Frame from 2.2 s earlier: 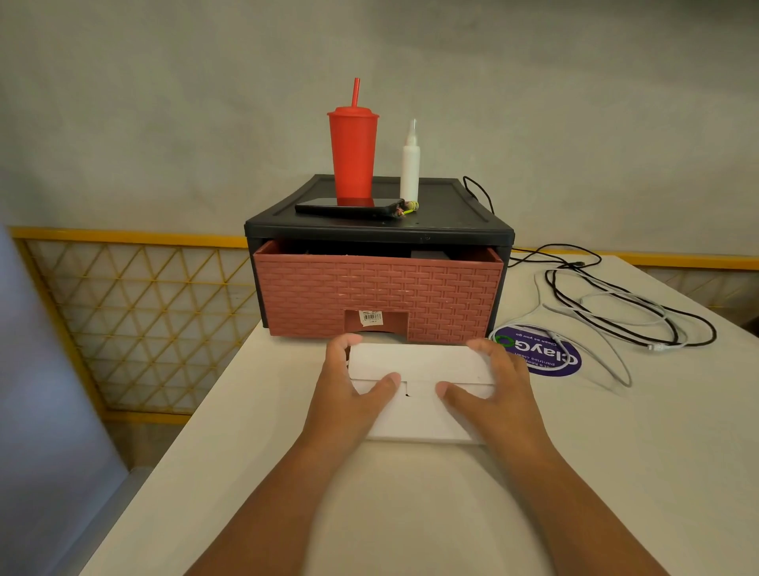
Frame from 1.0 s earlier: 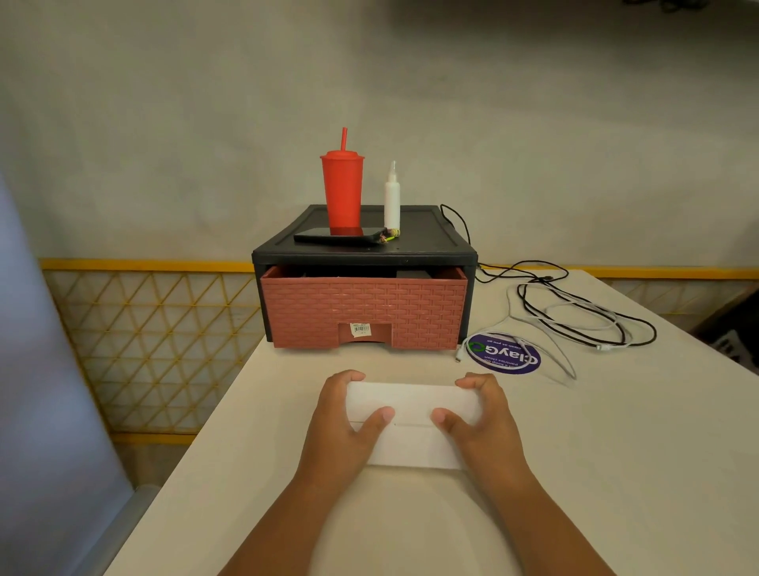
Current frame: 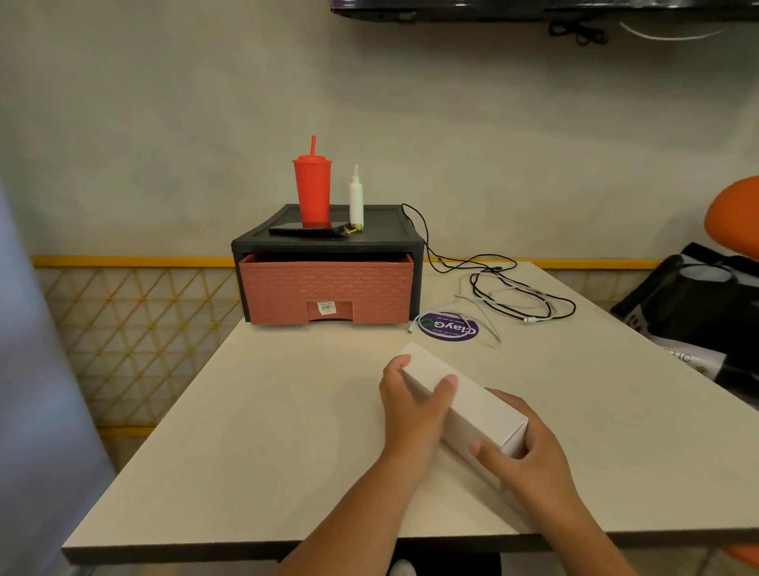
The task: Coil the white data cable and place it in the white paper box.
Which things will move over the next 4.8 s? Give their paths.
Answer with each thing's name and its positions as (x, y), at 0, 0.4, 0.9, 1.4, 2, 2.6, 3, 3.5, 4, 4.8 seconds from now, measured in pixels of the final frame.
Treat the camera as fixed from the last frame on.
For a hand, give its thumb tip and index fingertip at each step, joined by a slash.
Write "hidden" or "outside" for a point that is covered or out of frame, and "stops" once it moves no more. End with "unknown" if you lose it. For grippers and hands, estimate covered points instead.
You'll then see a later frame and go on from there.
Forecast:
white paper box: (463, 410) (473, 393) (475, 376) (482, 380) (481, 376) (481, 376) (481, 376) (481, 376) (489, 397) (408, 439)
red-brown woven-pattern plastic drawer: (327, 289) (327, 289) (327, 289) (327, 289) (328, 290) (324, 305) (311, 327) (310, 333) stops
left hand: (450, 378)/(412, 353) (481, 379)/(440, 355) (469, 382)/(484, 366) (423, 343)/(419, 337) (312, 274)/(323, 301) (306, 294)/(319, 310) (294, 327)/(316, 335) (316, 353)/(325, 367) (389, 411)/(383, 410) (368, 427)/(368, 434)
right hand: (466, 451)/(476, 396) (477, 434)/(468, 374) (472, 411)/(466, 359) (452, 372)/(464, 337) (409, 239)/(419, 256) (400, 240)/(405, 254) (402, 241)/(407, 255) (422, 277)/(424, 285) (477, 366)/(472, 351) (425, 403)/(444, 380)

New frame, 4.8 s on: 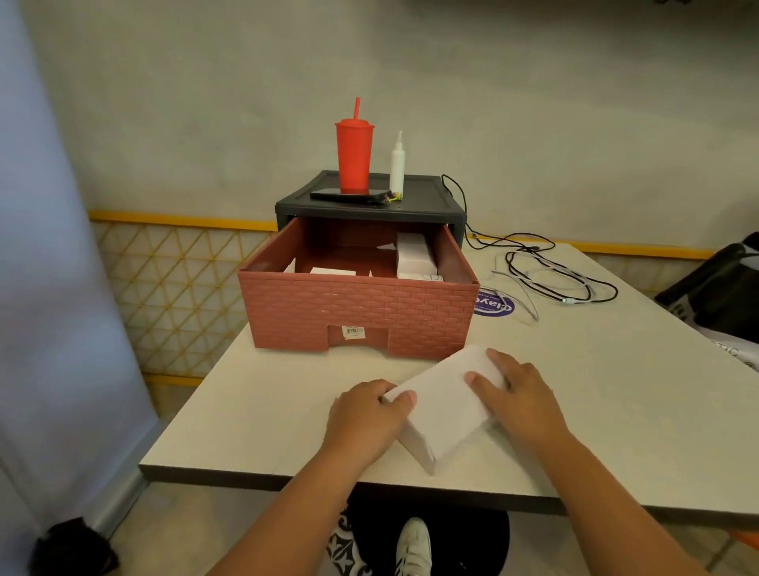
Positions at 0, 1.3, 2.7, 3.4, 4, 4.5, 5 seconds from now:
white paper box: (446, 404) (359, 285) (335, 247) (311, 267) (312, 267) (314, 261) (317, 249)
left hand: (413, 387)/(411, 394) (295, 209)/(305, 214) (237, 296)/(258, 272) (236, 282)/(252, 266) (237, 282)/(256, 266) (237, 281)/(252, 267) (238, 280)/(255, 273)
right hand: (468, 371)/(485, 351) (371, 253)/(353, 251) (342, 235)/(352, 245) (297, 274)/(319, 270) (318, 284)/(327, 277) (323, 273)/(340, 270) (409, 274)/(379, 242)

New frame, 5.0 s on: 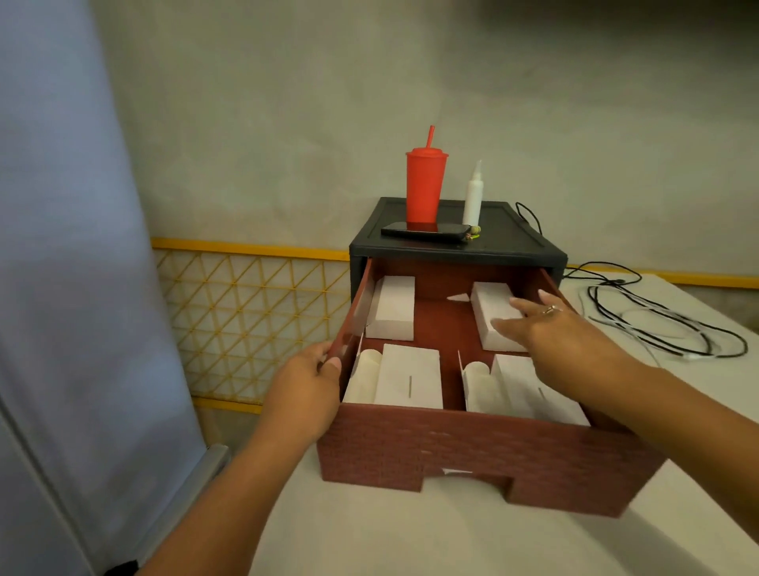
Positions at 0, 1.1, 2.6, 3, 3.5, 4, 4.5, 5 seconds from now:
red-brown woven-pattern plastic drawer: (474, 433) (460, 371) (458, 306) stops
white data cable: (634, 338) (634, 338) (634, 338) (649, 370) (643, 439) (572, 472) (602, 463) (630, 458)
left hand: (333, 351)/(347, 338) (401, 357)/(382, 358) (418, 293)/(400, 254) (430, 348)/(420, 291) (558, 453)/(572, 404) (481, 466)/(459, 478) (463, 452)/(440, 456) (385, 414)/(383, 424)
right hand: (529, 342)/(485, 299) (539, 387)/(564, 360) (532, 314)/(549, 268) (664, 391)/(650, 370) (600, 486)/(576, 453) (654, 473)/(641, 472) outside outside

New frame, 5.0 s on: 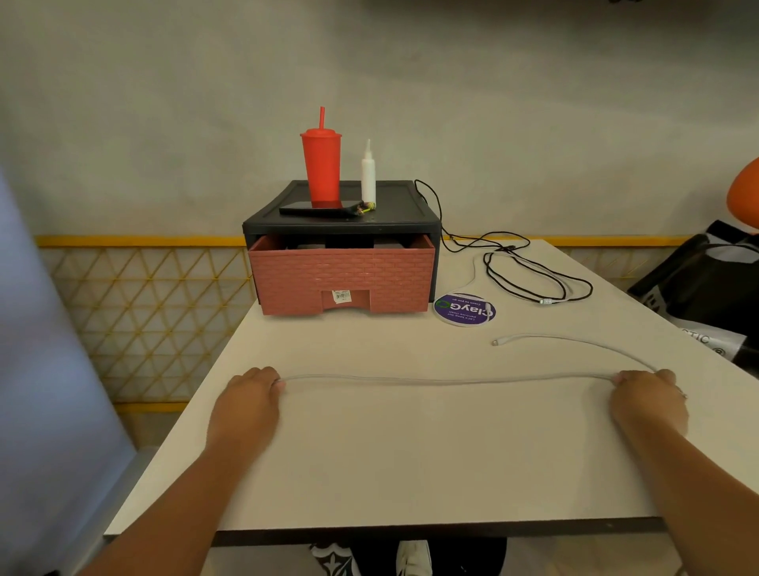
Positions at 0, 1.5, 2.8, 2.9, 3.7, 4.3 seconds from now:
white data cable: (474, 381) (461, 381) (371, 313) (371, 311) (383, 311) (377, 300)
left hand: (272, 374)/(274, 384) (360, 326)/(362, 345) (367, 303)/(383, 311) (371, 299)/(385, 326) (388, 337)/(391, 323) (363, 298)/(370, 289)
right hand: (630, 388)/(630, 385) (385, 320)/(399, 273) (368, 317)/(380, 317) (374, 308)/(383, 308) (400, 285)/(392, 297) (399, 286)/(391, 303)

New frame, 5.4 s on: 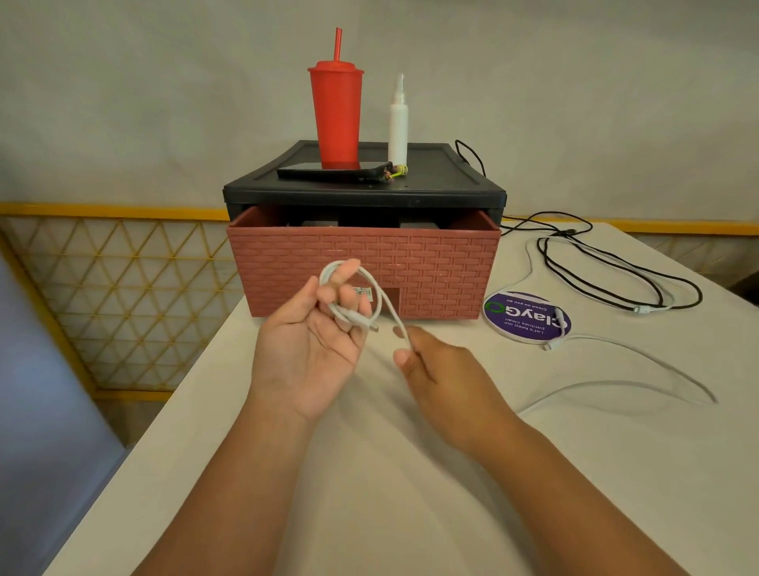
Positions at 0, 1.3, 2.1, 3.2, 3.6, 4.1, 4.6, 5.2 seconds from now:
white data cable: (355, 297) (414, 357) (357, 300) (405, 352) (383, 330) (343, 306) (358, 311) (400, 357)
left hand: (323, 273)/(363, 257) (409, 312)/(424, 348) (331, 272)/(368, 254) (430, 351)/(396, 376) (360, 286)/(399, 324) (307, 282)/(350, 266) (376, 314)/(384, 334) (403, 319)/(423, 367)
right hand: (392, 344)/(384, 330) (428, 314)/(434, 349) (389, 366)/(371, 337) (438, 328)/(445, 325) (423, 319)/(410, 324) (405, 342)/(384, 335) (382, 390)/(358, 392) (422, 347)/(427, 344)

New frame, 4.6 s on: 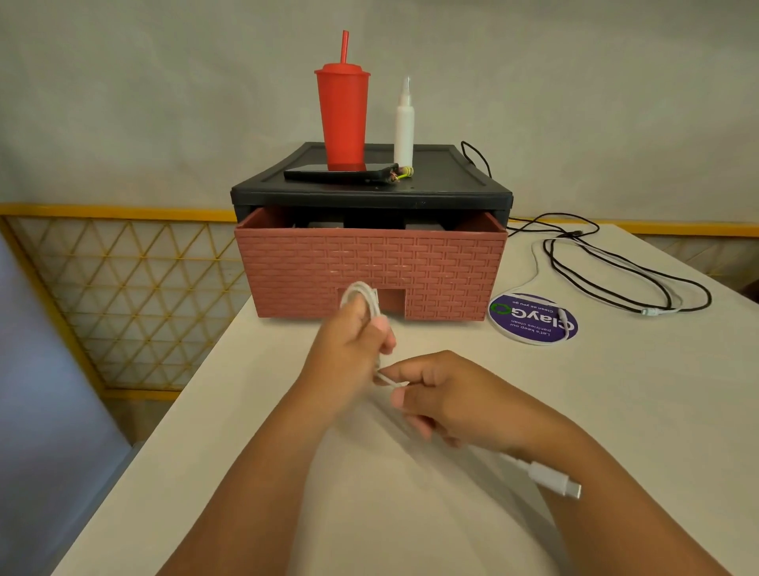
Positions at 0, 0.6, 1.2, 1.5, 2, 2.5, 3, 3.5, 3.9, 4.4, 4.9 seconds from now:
white data cable: (364, 311) (406, 358) (418, 355) (408, 340) (394, 338) (402, 333) (444, 349) (486, 349) (538, 373) stops
left hand: (382, 314)/(390, 334) (409, 320)/(429, 367) (396, 292)/(417, 350) (376, 284)/(401, 336) (368, 282)/(389, 330) (363, 289)/(390, 317) (418, 344)/(435, 361) (429, 362)/(425, 341) (415, 374)/(403, 342) (410, 366)/(399, 336) (341, 292)/(353, 295)
right hand: (388, 390)/(364, 392) (428, 348)/(433, 344) (442, 309)/(437, 313) (434, 315)/(422, 308) (410, 358)/(397, 317) (423, 325)/(401, 316) (465, 320)/(460, 323) (502, 315)/(506, 343) (551, 349)/(556, 359) (576, 319)/(564, 351) (535, 276)/(539, 266)

